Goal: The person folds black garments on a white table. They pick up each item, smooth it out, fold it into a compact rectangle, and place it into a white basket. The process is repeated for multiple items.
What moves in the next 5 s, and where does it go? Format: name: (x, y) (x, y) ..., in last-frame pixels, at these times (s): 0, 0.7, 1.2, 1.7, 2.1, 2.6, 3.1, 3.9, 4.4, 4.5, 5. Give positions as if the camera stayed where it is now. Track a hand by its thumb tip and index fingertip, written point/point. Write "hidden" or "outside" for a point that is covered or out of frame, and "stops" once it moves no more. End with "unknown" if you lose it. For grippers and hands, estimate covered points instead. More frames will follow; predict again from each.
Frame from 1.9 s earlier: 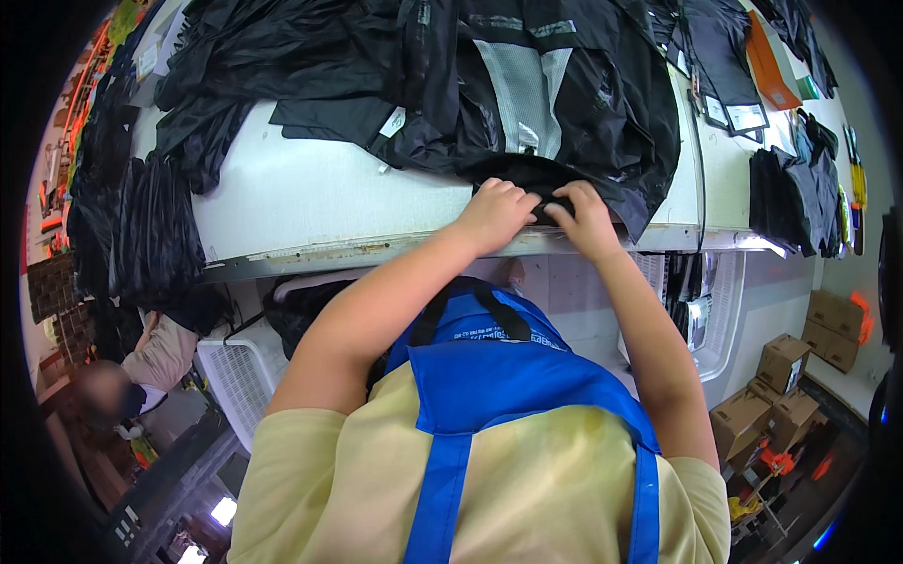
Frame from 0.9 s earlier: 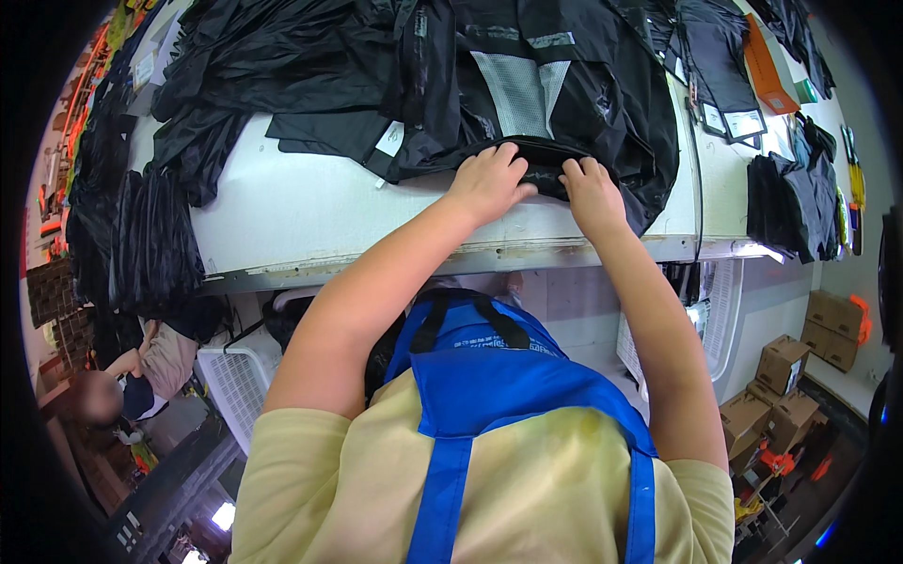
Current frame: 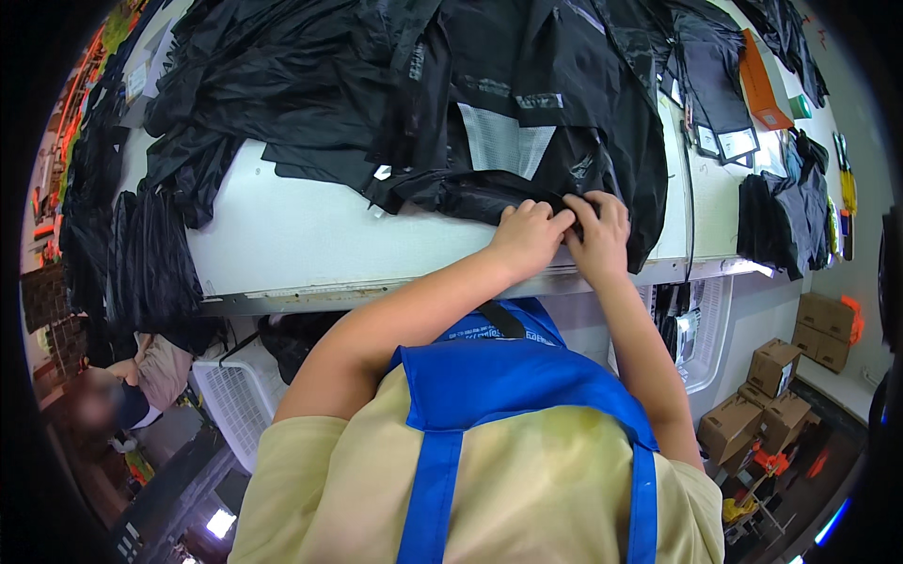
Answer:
black zip-up jacket with grey mesh lining: (522, 106) (528, 116) (528, 115) (530, 117) (540, 124) (542, 113) (550, 120) (567, 118) (563, 119) (548, 115) (516, 121)
small thread snips on a cord: (689, 116) (689, 116) (689, 116) (689, 116) (689, 116) (680, 95) (715, 121) (640, 267) (647, 236) (659, 222) (595, 196)
left hand: (557, 238)/(561, 224) (566, 242)/(561, 232) (565, 243)/(562, 237) (438, 198)/(432, 199) (492, 241)/(485, 210) (590, 247)/(583, 188) (592, 209)/(593, 170) (612, 259)/(608, 139) (618, 265)/(621, 139) (632, 267)/(624, 156) (394, 197)/(382, 194)
right hand: (576, 224)/(580, 196) (592, 240)/(589, 225) (592, 239)/(586, 228) (616, 243)/(624, 238) (650, 214)/(655, 206) (669, 99)/(688, 92) (710, 128)/(697, 119) (629, 284)/(635, 250) (639, 251)/(643, 229) (633, 234)/(635, 212) (598, 190)/(576, 193)

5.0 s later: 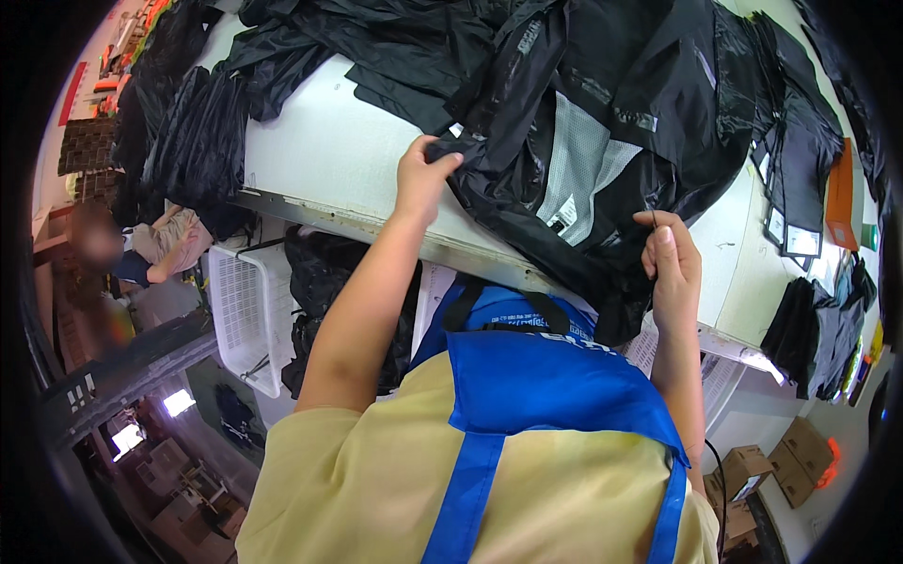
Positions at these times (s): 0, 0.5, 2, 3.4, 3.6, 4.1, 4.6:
black zip-up jacket with grey mesh lining: (607, 127) (589, 110) (595, 19) (607, 121) (603, 125) (598, 129) (614, 146)
small thread snips on a cord: (656, 228) (578, 182) (624, 60) (698, 206) (633, 215) (606, 224) (750, 250)
left hand: (463, 155)/(452, 148) (500, 227)/(502, 227) (523, 194)/(507, 97) (535, 213)/(555, 213) (552, 210)/(570, 221) (566, 213)/(577, 233) (551, 149)/(578, 163)
right hand: (660, 224)/(638, 219) (572, 194)/(578, 184) (609, 89)/(597, 81) (684, 223)/(681, 179) (644, 239)/(651, 181) (618, 248)/(627, 197) (755, 251)/(744, 173)

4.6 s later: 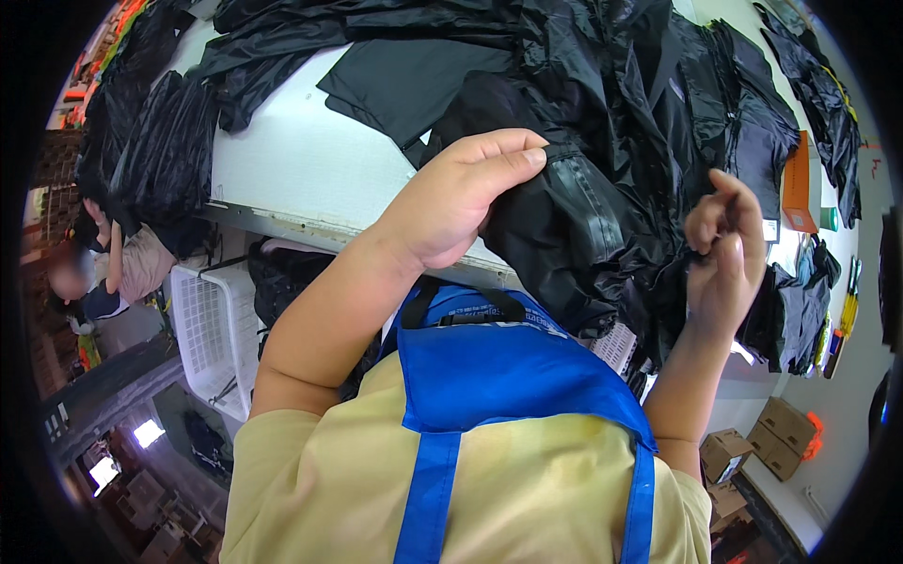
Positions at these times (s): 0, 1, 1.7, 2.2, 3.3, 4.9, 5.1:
black zip-up jacket with grey mesh lining: (593, 148) (608, 131) (644, 134) (650, 138) (606, 114) (565, 130) (563, 108)
small thread snips on a cord: (714, 233) (648, 182) (668, 208) (644, 256) (609, 250) (595, 72) (621, 83)
left hand: (538, 152)/(560, 164) (588, 262)/(605, 254) (611, 271)/(608, 264) (606, 272)/(610, 265) (495, 218)/(526, 214) (238, 168)/(225, 149) (448, 133)/(430, 79)
right hand: (719, 230)/(705, 168) (641, 203)/(606, 176) (699, 206)/(672, 177) (650, 275)/(672, 244) (566, 246)/(595, 220) (585, 89)/(613, 83) (599, 97)/(595, 84)

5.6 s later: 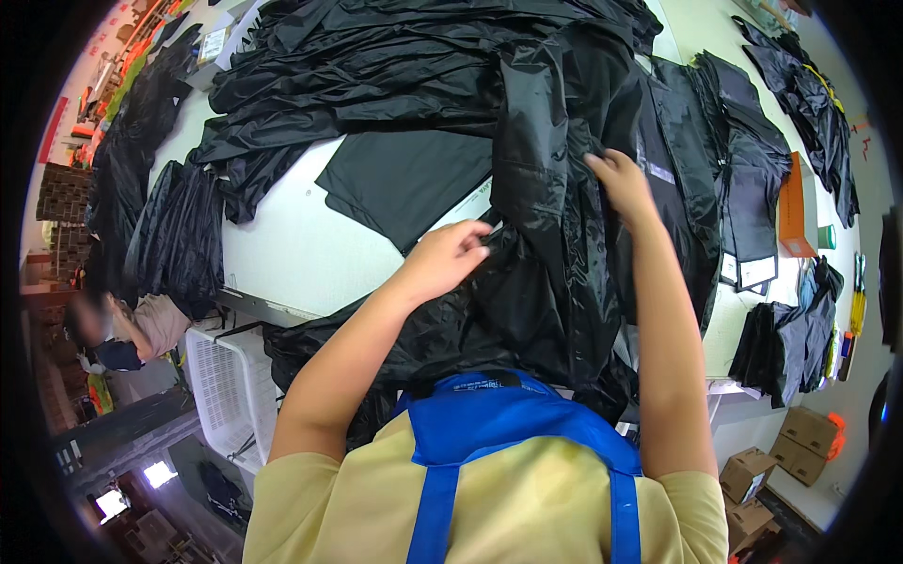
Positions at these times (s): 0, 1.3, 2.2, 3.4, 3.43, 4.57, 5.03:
black zip-up jacket with grey mesh lining: (564, 226) (451, 252) (437, 260) (553, 292) (556, 286) (602, 196) (496, 255)
small thread snips on a cord: (598, 152) (468, 390) (500, 286) (517, 258) (513, 268) (867, 237) (446, 338)
left hand: (484, 255)/(489, 235) (342, 236)/(359, 161) (318, 250)/(350, 230) (454, 212)/(446, 177) (478, 203)/(467, 170) outside (362, 213)/(366, 202)
right hand: (588, 160)/(608, 154) (485, 371)/(456, 357) (468, 295)/(452, 261) (525, 264)/(521, 247) (523, 274)/(518, 257) (830, 208)/(836, 196) (466, 331)/(439, 302)

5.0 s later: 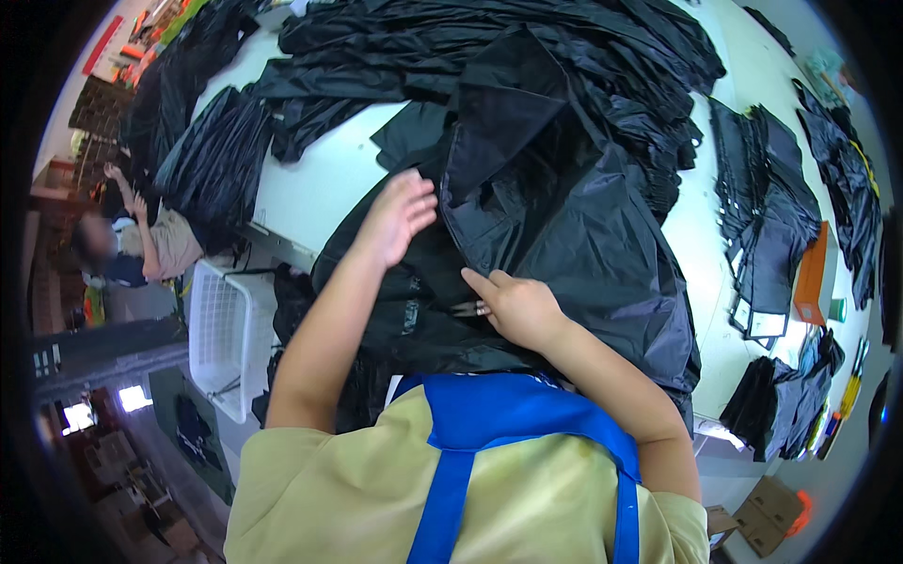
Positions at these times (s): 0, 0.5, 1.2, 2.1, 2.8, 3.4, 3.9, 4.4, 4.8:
black zip-up jacket with grey mesh lining: (536, 240) (504, 258) (455, 240) (458, 222) (398, 253) (439, 228) (381, 252) (375, 266) (387, 271)
small thread snips on a cord: (471, 309) (761, 191) hidden hidden hidden hidden hidden hidden hidden
left hand: (417, 172)/(420, 165) (461, 218)/(460, 200) (365, 316)/(319, 302) (526, 181)/(503, 131) (349, 265)/(328, 260) (343, 246)/(338, 247) (312, 203)/(303, 204) (372, 219)/(356, 213) (398, 234)/(385, 228)
right hand: (492, 306)/(472, 272) (759, 200)/(779, 187) (503, 266)/(483, 239) (498, 104)/(504, 81) (439, 212)/(439, 200) (425, 264)/(430, 257) (401, 206)/(400, 203) (415, 215)/(421, 198) (445, 200)/(449, 197)

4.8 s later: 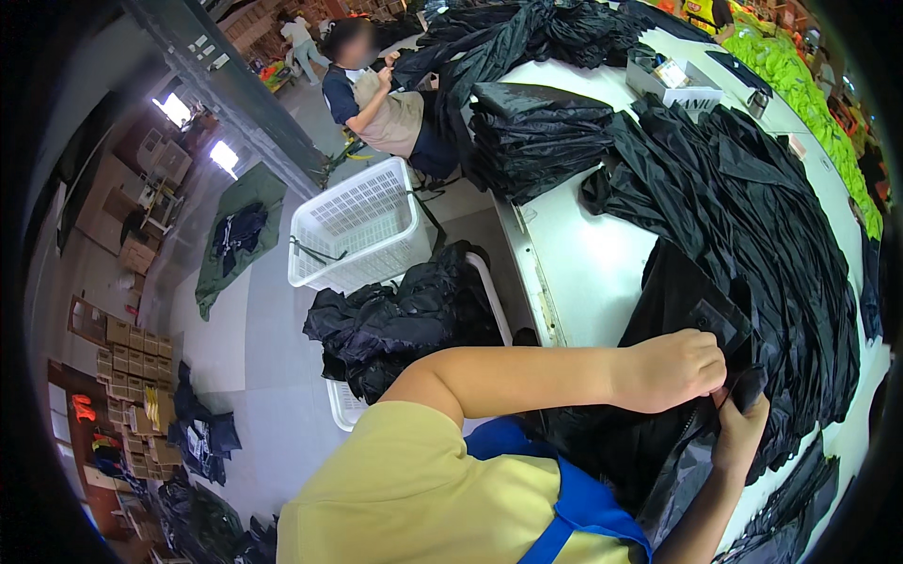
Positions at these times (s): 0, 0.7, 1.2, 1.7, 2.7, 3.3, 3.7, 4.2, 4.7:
black zip-up jacket with grey mesh lining: (656, 395) (706, 479) (662, 392) (725, 413) (713, 399) (739, 425) (731, 414) (677, 429) (671, 437)
left hand: (704, 395)/(706, 386) (717, 372)/(747, 365) (639, 118)/(646, 125) (737, 140)/(711, 145) (771, 240)/(746, 237) (831, 318)/(827, 304) (800, 121)/(775, 116) (617, 193)/(595, 172) (617, 471)/(646, 467)
right hand: (717, 392)/(722, 394) (716, 451)/(758, 420) (685, 545)/(677, 543) unknown

